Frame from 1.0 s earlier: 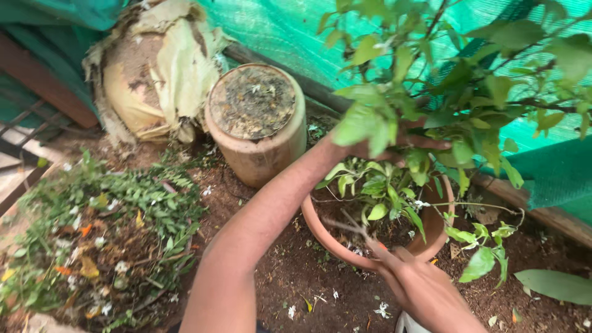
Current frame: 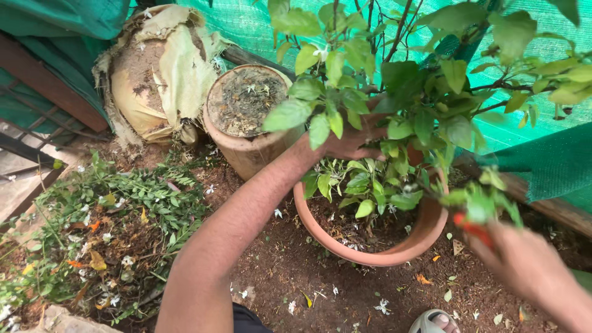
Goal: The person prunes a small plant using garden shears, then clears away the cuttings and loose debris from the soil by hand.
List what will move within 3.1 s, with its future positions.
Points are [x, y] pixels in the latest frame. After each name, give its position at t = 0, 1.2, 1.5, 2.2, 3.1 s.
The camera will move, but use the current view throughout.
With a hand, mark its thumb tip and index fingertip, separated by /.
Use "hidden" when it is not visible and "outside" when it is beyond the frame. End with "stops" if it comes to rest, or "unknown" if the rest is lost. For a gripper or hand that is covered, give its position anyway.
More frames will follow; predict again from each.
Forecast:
garden shears with orange handles: [461, 219] [440, 179] [435, 169] [440, 178] [446, 195]
left hand: [381, 157]/[401, 127] [365, 160]/[390, 157] [371, 164]/[399, 150] [361, 146]/[384, 131] [369, 150]/[402, 141]
right hand: [471, 240]/[476, 228] [427, 137]/[437, 123] [457, 167]/[450, 151] [453, 198]/[452, 191] [469, 220]/[447, 190]

